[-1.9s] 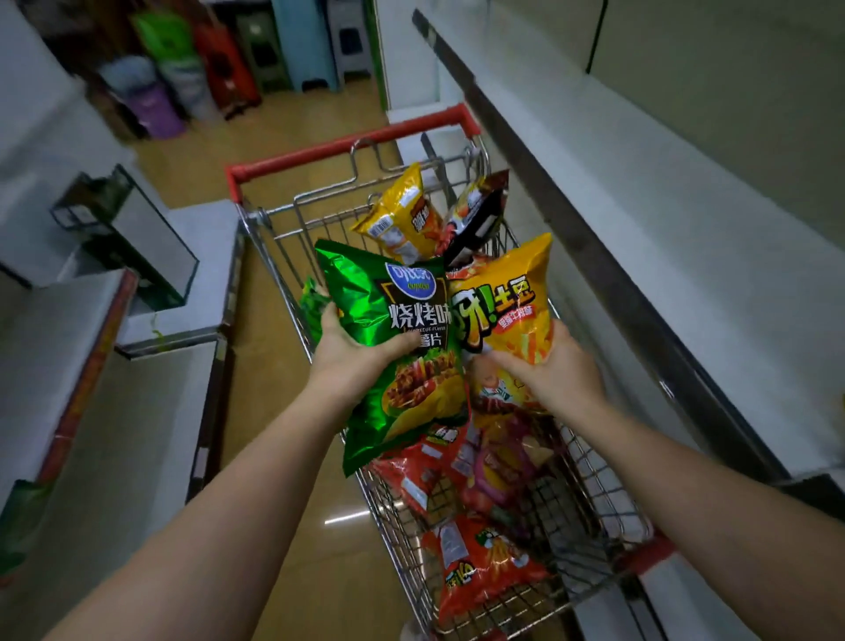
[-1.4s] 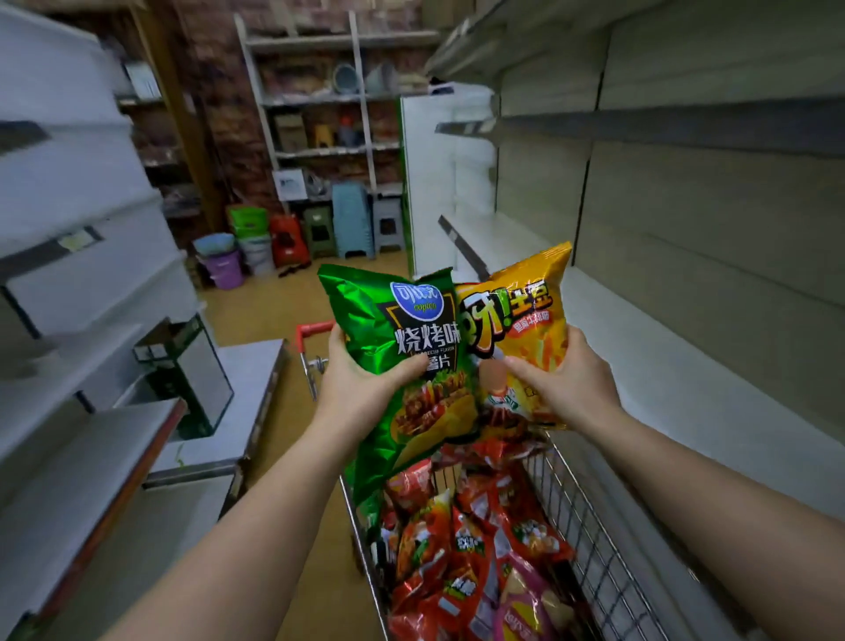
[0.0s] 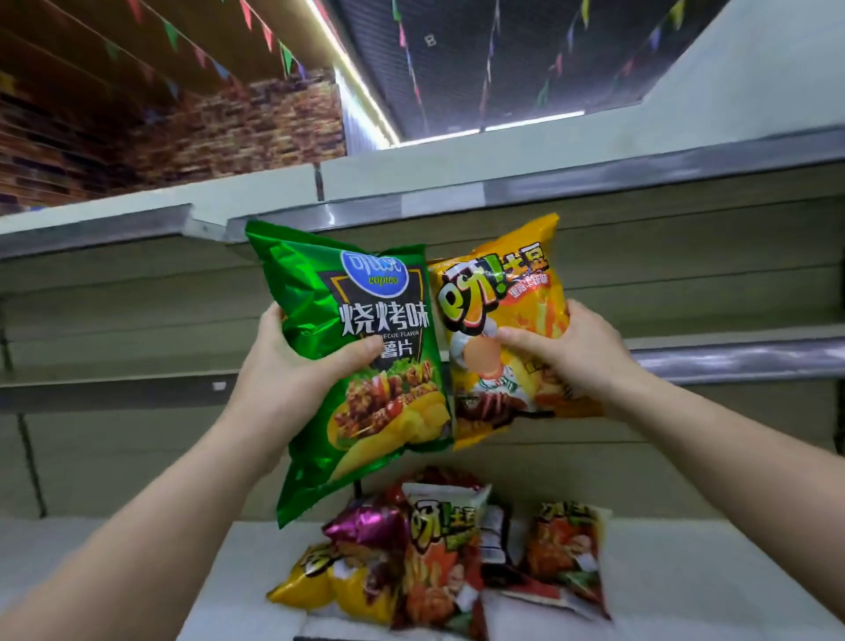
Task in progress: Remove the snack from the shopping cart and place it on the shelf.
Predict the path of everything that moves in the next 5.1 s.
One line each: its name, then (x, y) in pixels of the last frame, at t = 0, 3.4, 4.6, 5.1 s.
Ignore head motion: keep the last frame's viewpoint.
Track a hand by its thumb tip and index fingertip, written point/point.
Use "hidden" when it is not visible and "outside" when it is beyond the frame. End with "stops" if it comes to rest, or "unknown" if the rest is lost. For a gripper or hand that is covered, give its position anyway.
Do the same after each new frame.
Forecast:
green barbecue chip bag: (359, 363) outside outside outside
yellow potato stick bag: (508, 330) outside hidden hidden
left hand: (384, 345)/(329, 301) outside (807, 234)/(772, 229) (650, 285)/(648, 287)
right hand: (493, 323)/(522, 310) outside outside (759, 277)/(727, 270)

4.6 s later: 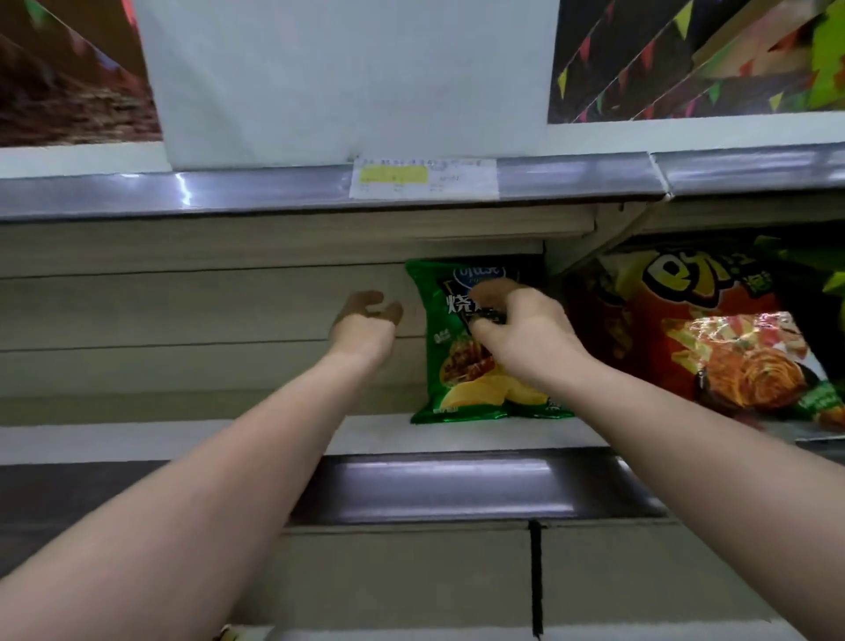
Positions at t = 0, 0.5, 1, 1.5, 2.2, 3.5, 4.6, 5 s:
green barbecue chip bag: (478, 344) (444, 321) stops
left hand: (394, 303)/(381, 293) (67, 368)/(80, 369) outside unknown
right hand: (471, 312)/(466, 284) (174, 369)/(159, 353) outside unknown

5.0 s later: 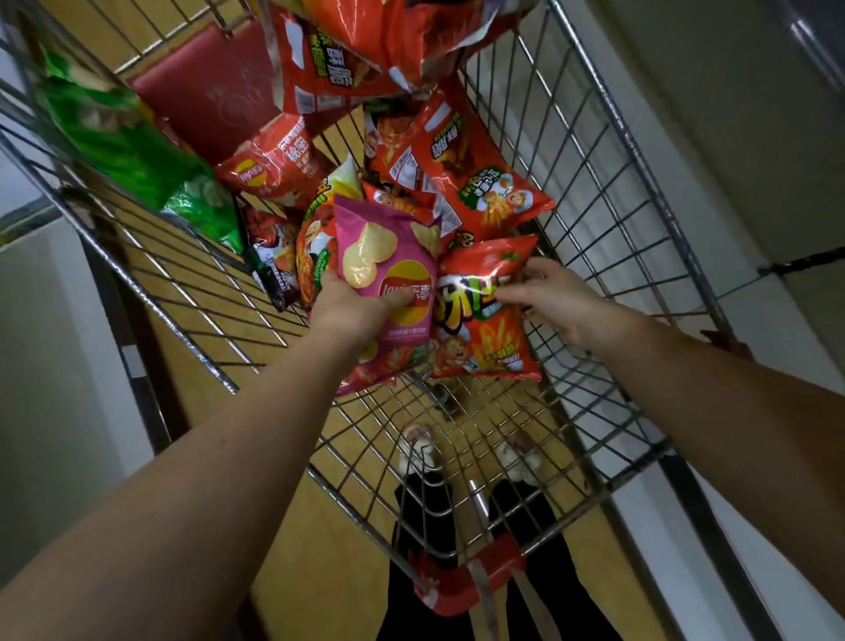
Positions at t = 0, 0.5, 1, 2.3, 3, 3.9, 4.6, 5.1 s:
pink Lay's chip bag: (385, 291) (399, 312) (342, 253) hidden hidden hidden hidden hidden
red tomato potato stick bag: (482, 311) (492, 323) (498, 259) hidden hidden hidden hidden hidden
left hand: (414, 284)/(355, 270) (424, 307)/(366, 288) (398, 248)/(333, 213) unknown
right hand: (488, 294)/(499, 268) (463, 342)/(486, 310) (448, 267)/(498, 234) unknown

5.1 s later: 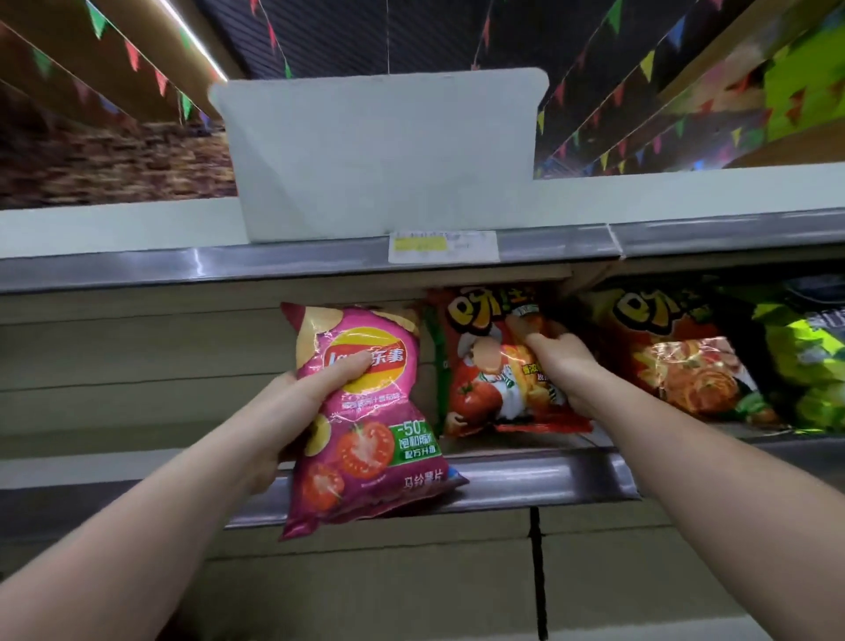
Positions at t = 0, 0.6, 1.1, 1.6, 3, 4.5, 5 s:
pink Lay's chip bag: (362, 412) (377, 400) (345, 399) (385, 380) (385, 372) hidden hidden
red tomato potato stick bag: (504, 359) (510, 374) (520, 372) (520, 372) (520, 372) hidden hidden
left hand: (384, 366)/(372, 390) (388, 346)/(380, 374) (345, 347)/(339, 378) (381, 352)/(376, 360) (370, 384)/(374, 380) outside unknown
right hand: (519, 329)/(532, 343) (510, 318)/(539, 291) (352, 367)/(377, 361) (390, 357)/(421, 352) (409, 390)/(415, 381) outside outside

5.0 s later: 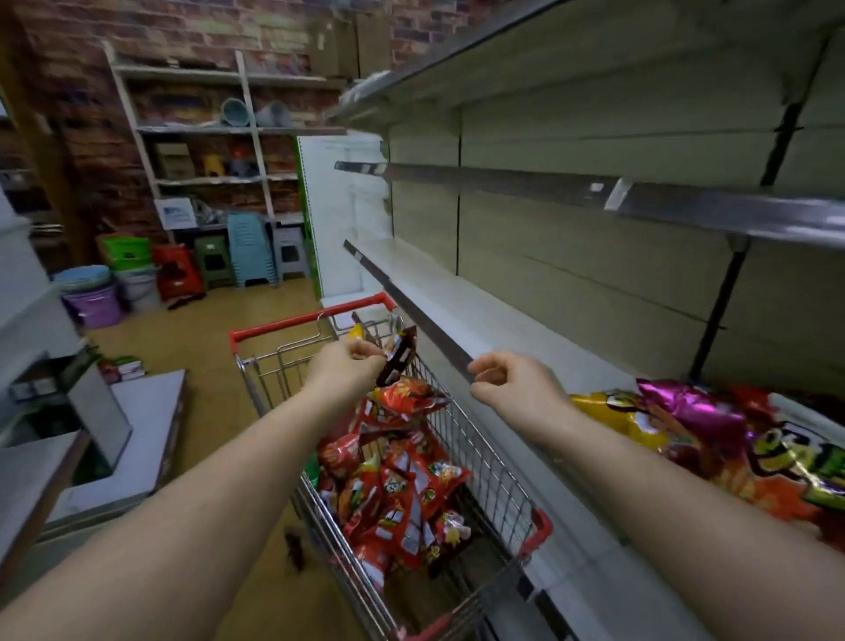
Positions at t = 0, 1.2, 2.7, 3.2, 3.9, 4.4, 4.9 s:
orange and white kimchi potato stick bag: (359, 500) (364, 479) (384, 464) (370, 483) (389, 473) (342, 480) (349, 491)
left hand: (382, 354)/(387, 356) (375, 475)/(352, 475) (386, 452)/(384, 467) (381, 469)/(367, 479) (377, 440)/(381, 470) (362, 466)/(319, 465) (368, 478)/(325, 472)
right hand: (471, 381)/(461, 368) (402, 494)/(404, 492) (396, 461)/(397, 463) (388, 477)/(395, 470) (394, 454)/(387, 458) (392, 496)/(404, 489) (378, 496)/(416, 497)

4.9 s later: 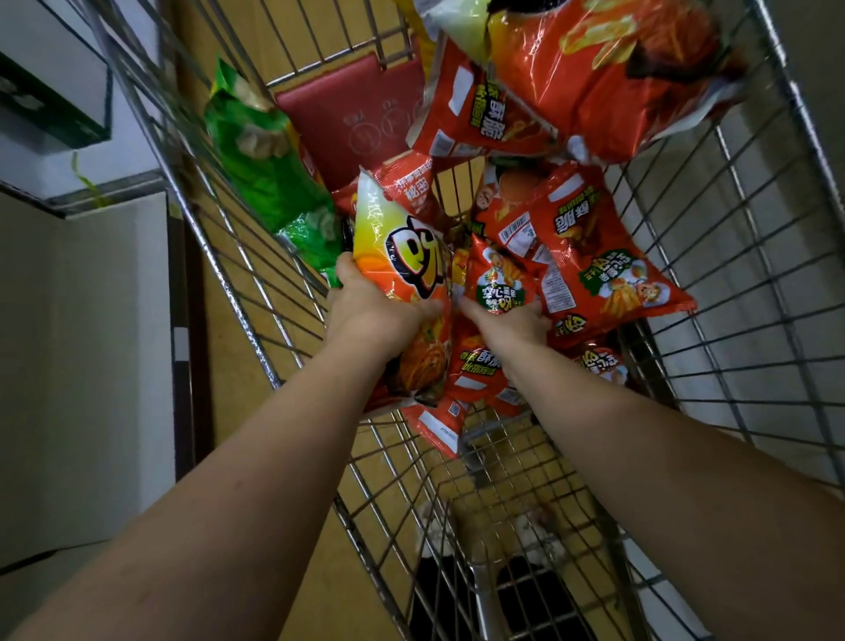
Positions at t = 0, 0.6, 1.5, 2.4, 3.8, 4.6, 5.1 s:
red tomato potato stick bag: (491, 317) (499, 291) (501, 348) outside hidden hidden hidden
right hand: (461, 299)/(535, 298) (510, 299)/(500, 294) (465, 353)/(486, 337) outside unknown

